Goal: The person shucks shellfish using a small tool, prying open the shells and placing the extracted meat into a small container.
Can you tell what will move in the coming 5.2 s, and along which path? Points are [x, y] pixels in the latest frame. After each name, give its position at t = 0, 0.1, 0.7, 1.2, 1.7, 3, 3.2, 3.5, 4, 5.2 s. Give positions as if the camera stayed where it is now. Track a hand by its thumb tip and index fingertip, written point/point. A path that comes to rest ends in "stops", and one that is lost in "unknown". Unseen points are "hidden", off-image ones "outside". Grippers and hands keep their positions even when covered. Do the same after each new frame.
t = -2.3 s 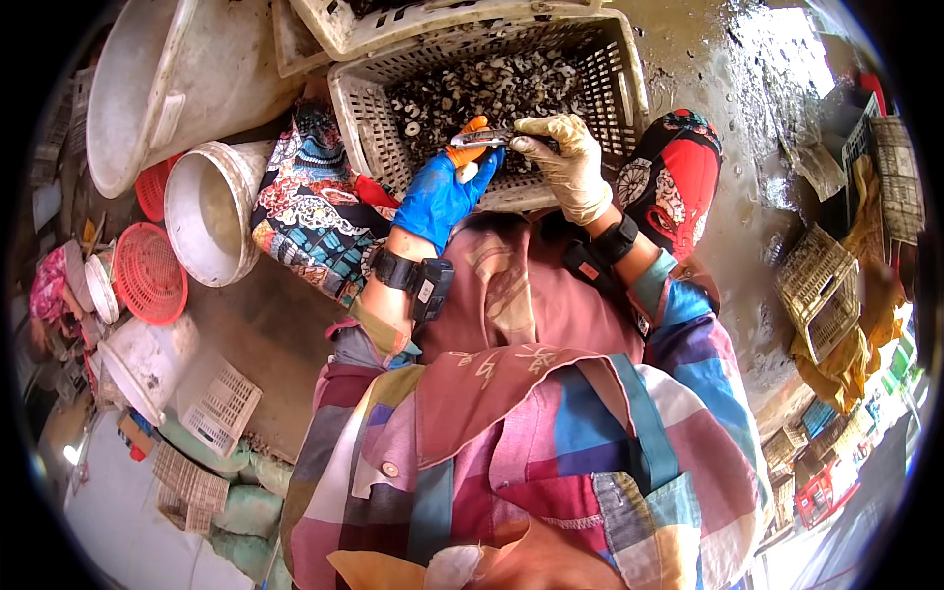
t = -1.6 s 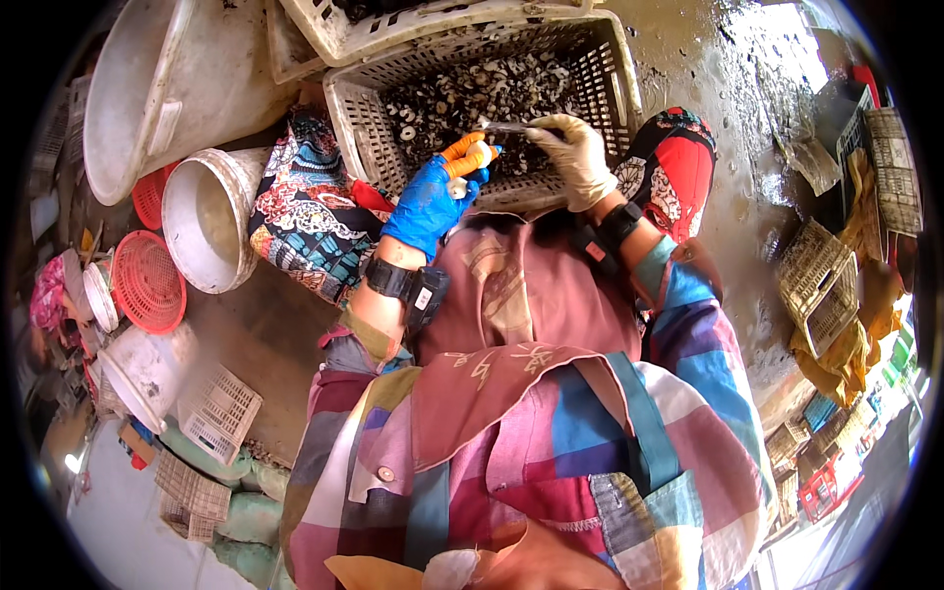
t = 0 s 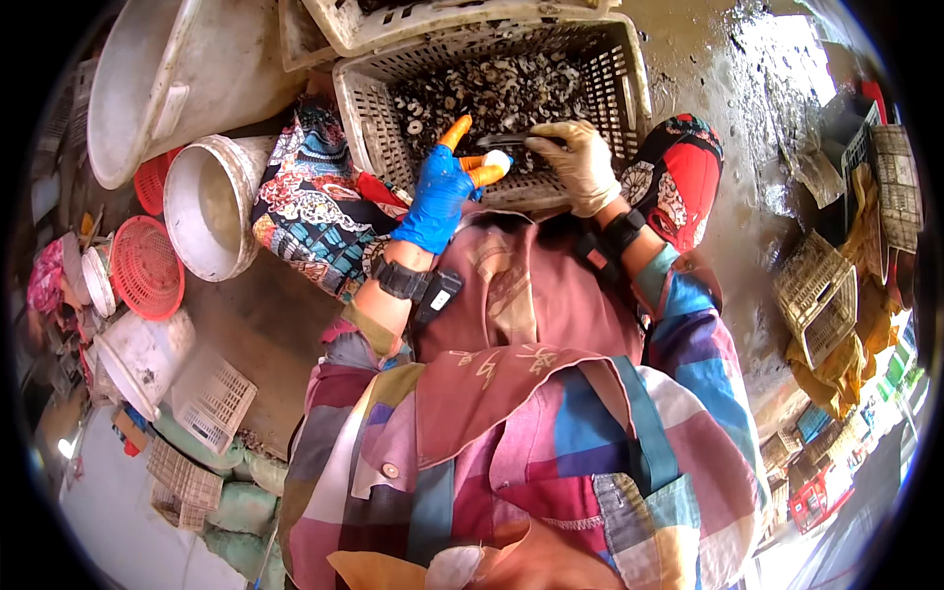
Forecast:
small metal peeling knife: [513, 140] [527, 136] [524, 123] [532, 122] [527, 120] [494, 127] [498, 127] [498, 124] [514, 122] [542, 97]
small peeled water chestnut: [497, 162] [500, 163] [504, 148] [481, 93] hidden hidden hidden hidden hidden hidden
small peeled water chestnut: hidden hidden [475, 179] [465, 119] hidden hidden [468, 172] [468, 170] hidden [431, 24]
left hand: [499, 168]/[468, 120] [504, 172]/[470, 119] [507, 150]/[493, 101] [458, 59]/[490, 73] outside [502, 148]/[493, 138] [497, 142]/[496, 133] [498, 146]/[492, 129] [491, 139]/[471, 110] outside
right hand: [527, 146]/[530, 135] [542, 140]/[546, 132] [548, 133]/[545, 127] [550, 132]/[548, 133] [547, 129]/[543, 134] [520, 134]/[520, 126] [524, 133]/[526, 123] [523, 134]/[523, 128] [539, 132]/[539, 125] [562, 114]/[558, 111]

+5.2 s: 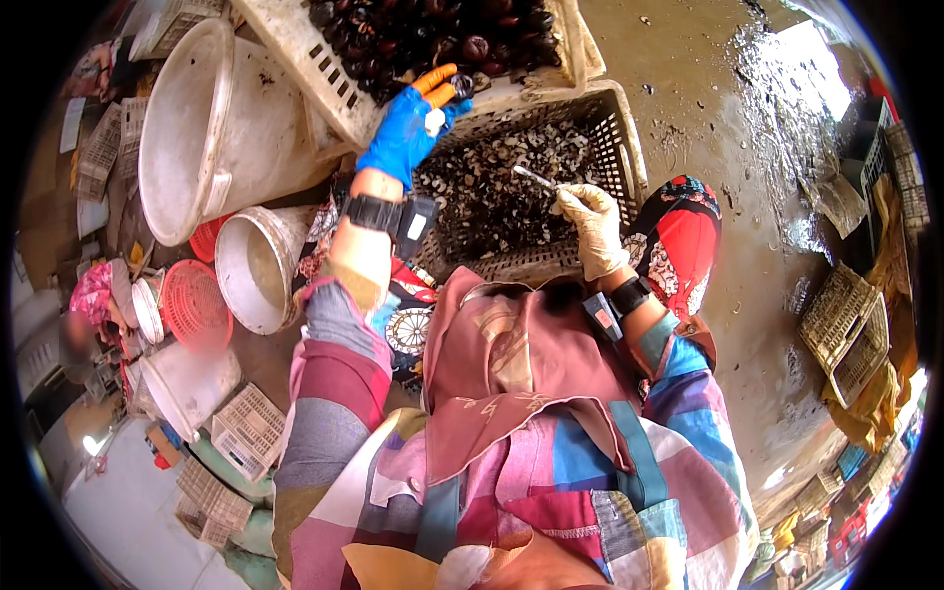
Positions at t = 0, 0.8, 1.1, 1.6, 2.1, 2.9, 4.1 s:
small metal peeling knife: [541, 180] [549, 190] [501, 210] [516, 208] [497, 195] [511, 212] [515, 237]
medium water chestnut: [462, 86] [493, 221] [491, 223] [472, 215] [494, 222] [461, 219] [478, 250]
left hand: [444, 92]/[454, 70] [500, 235]/[499, 212] [502, 242]/[497, 217] [490, 233]/[475, 203] [510, 243]/[496, 211] [483, 234]/[471, 205] [490, 270]/[491, 242]
right hand: [560, 195]/[558, 192] [564, 198]/[565, 192] [528, 213]/[530, 203] [539, 216]/[540, 204] [517, 210]/[513, 217] [535, 219]/[537, 211] [534, 233]/[535, 222]

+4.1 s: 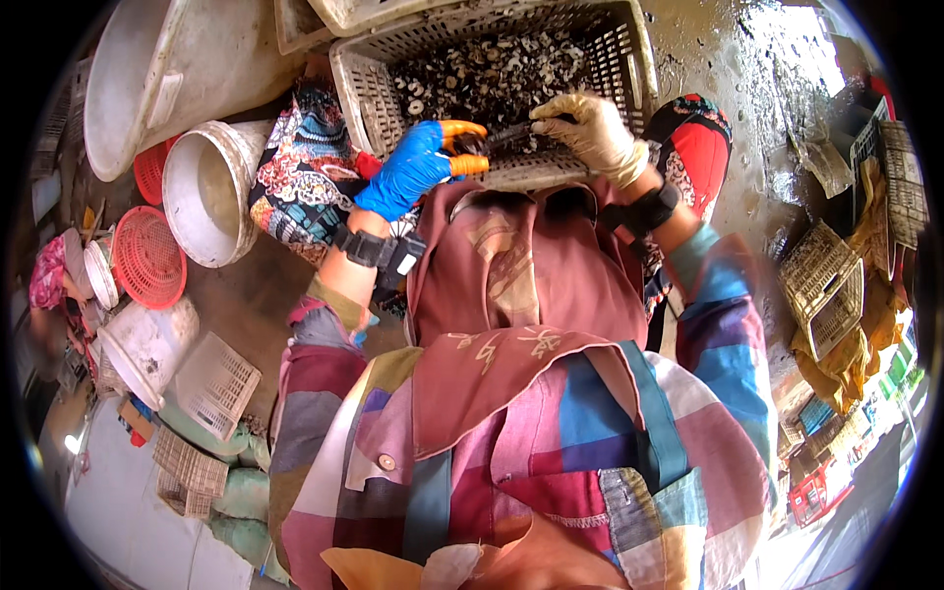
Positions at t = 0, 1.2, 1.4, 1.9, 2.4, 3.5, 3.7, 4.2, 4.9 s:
small metal peeling knife: [513, 133] [493, 114] [511, 96] [528, 82] [511, 99] [499, 112] [483, 119] [502, 114] [505, 111]
small peeled water chestnut: hidden hidden hidden [470, 155] [459, 158] [451, 166] [454, 163] [455, 170] [457, 174]
medium water chestnut: [469, 146] [491, 123] [490, 124] [488, 118] [485, 122] [480, 133] stops
left hand: [485, 167]/[483, 138] [506, 143]/[494, 109] [514, 145]/[498, 116] [496, 125]/[497, 96] [484, 129]/[492, 112] [478, 137]/[487, 120] [469, 133]/[478, 113] [476, 140]/[484, 123] [481, 141]/[468, 107]
right hand: [536, 128]/[536, 117] [525, 119]/[526, 107] [539, 112]/[541, 102] [548, 97]/[548, 91] [536, 109]/[536, 102] [525, 116]/[522, 109] stops

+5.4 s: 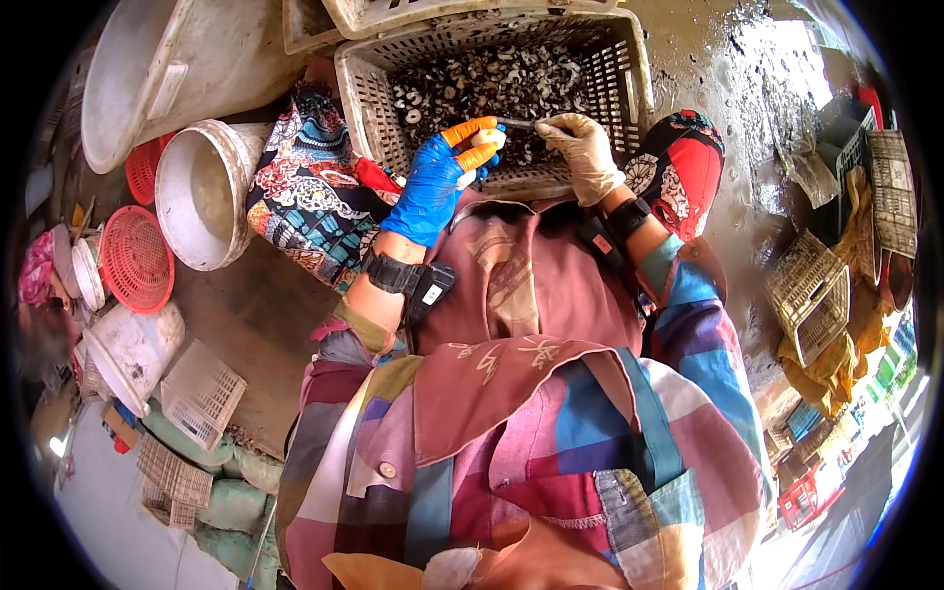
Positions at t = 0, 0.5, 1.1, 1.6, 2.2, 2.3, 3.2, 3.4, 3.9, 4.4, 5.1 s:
small metal peeling knife: [521, 124] [525, 113] [521, 120] [524, 119] [520, 123] [494, 134] [505, 126] [518, 131] [526, 122] [534, 113] [535, 79]
small peeled water chestnut: [466, 178] [472, 178] [469, 177] [467, 181] [464, 182] [461, 176] [460, 178] [457, 174] [155, 105] hidden hidden
left hand: [490, 146]/[493, 122] [492, 143]/[495, 117] [486, 142]/[491, 120] [487, 149]/[491, 125] [482, 148]/[488, 130] [483, 149]/[490, 132] [485, 147]/[481, 122] [481, 139]/[458, 109] [148, 86]/[146, 67] [360, 12]/outside [456, 35]/[452, 10]
right hand: [539, 129]/[538, 127] [547, 123]/[546, 122] [546, 129]/[546, 118] [537, 130]/[537, 120] [537, 130]/[536, 123] [527, 132]/[525, 123] [525, 135]/[526, 126] [538, 135]/[539, 135] [555, 126]/[555, 130] [553, 123]/[552, 129] [553, 95]/[546, 105]

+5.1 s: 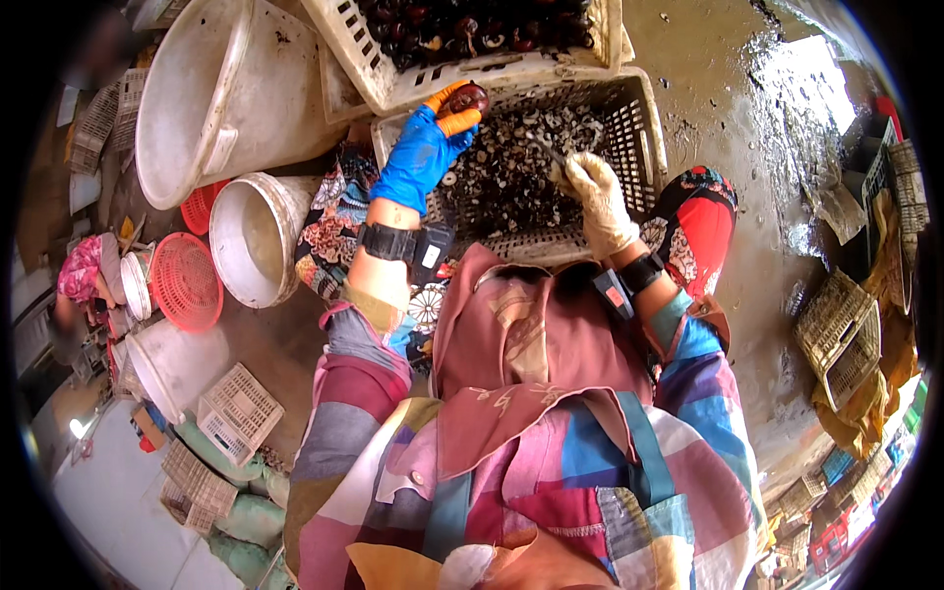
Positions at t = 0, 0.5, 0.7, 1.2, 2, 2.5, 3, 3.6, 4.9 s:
small metal peeling knife: [550, 150] [510, 186] [549, 174] [514, 194] [514, 203] [531, 188] [538, 192] [533, 208] [482, 194]
large water chestnut: [468, 102] [505, 182] [514, 194] [504, 207] [510, 210] [516, 218] [497, 206] [502, 222] [504, 212]
left hand: [474, 114]/[471, 87] [516, 201]/[514, 169] [520, 214]/[523, 185] [501, 217]/[511, 203] [526, 225]/[515, 195] [529, 233]/[522, 203] [508, 229]/[502, 194] [511, 244]/[515, 214] [524, 231]/[518, 205]
right hand: [567, 165]/[562, 176] [539, 186]/[536, 175] [566, 182]/[565, 175] [546, 196]/[545, 189] [541, 208]/[540, 198] [557, 196]/[557, 187] [567, 194]/[567, 181] [557, 206]/[553, 193] [514, 198]/[515, 191]

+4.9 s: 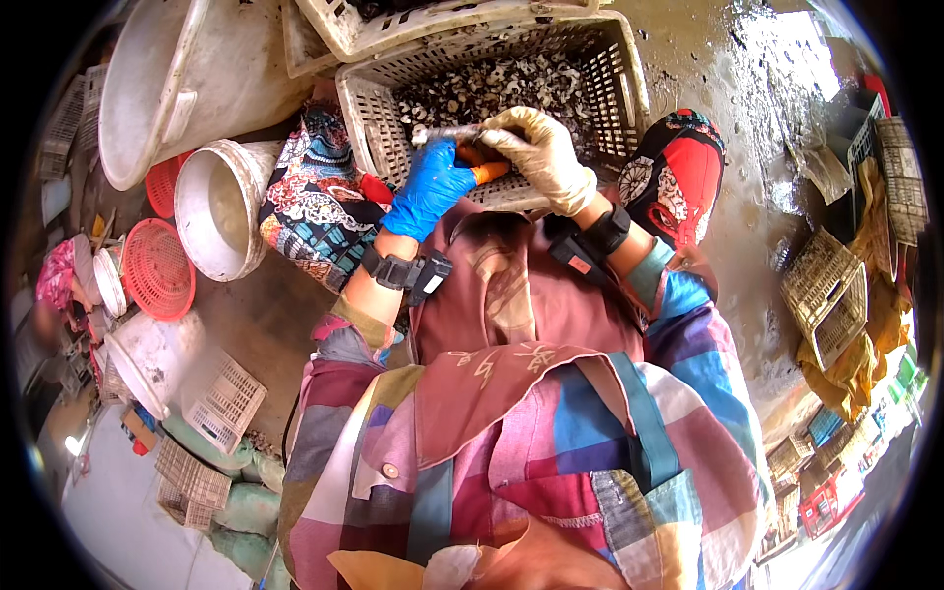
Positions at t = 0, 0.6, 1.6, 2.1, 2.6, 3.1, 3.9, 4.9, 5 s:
small metal peeling knife: [453, 133] [511, 137] [487, 111] [489, 146] [478, 146] [490, 138] [535, 109] [522, 121] [513, 125]
large water chestnut: [478, 153] [458, 137] [482, 147] [480, 151] [478, 142] [485, 151] [479, 147] [477, 157] [478, 158]
left hand: [500, 172]/[493, 146] [483, 156]/[465, 118] [503, 166]/[494, 135] [495, 165]/[492, 141] [484, 156]/[481, 133] [505, 169]/[493, 141] [498, 164]/[487, 128] [470, 157]/[480, 139] [472, 158]/[481, 142]
right hand: [488, 135]/[489, 129] [538, 145]/[538, 136] [511, 118]/[511, 113] [518, 152]/[517, 144] [517, 144]/[518, 132] [522, 141]/[523, 129] [556, 121]/[558, 115] [534, 131]/[534, 124] [536, 131]/[535, 124]

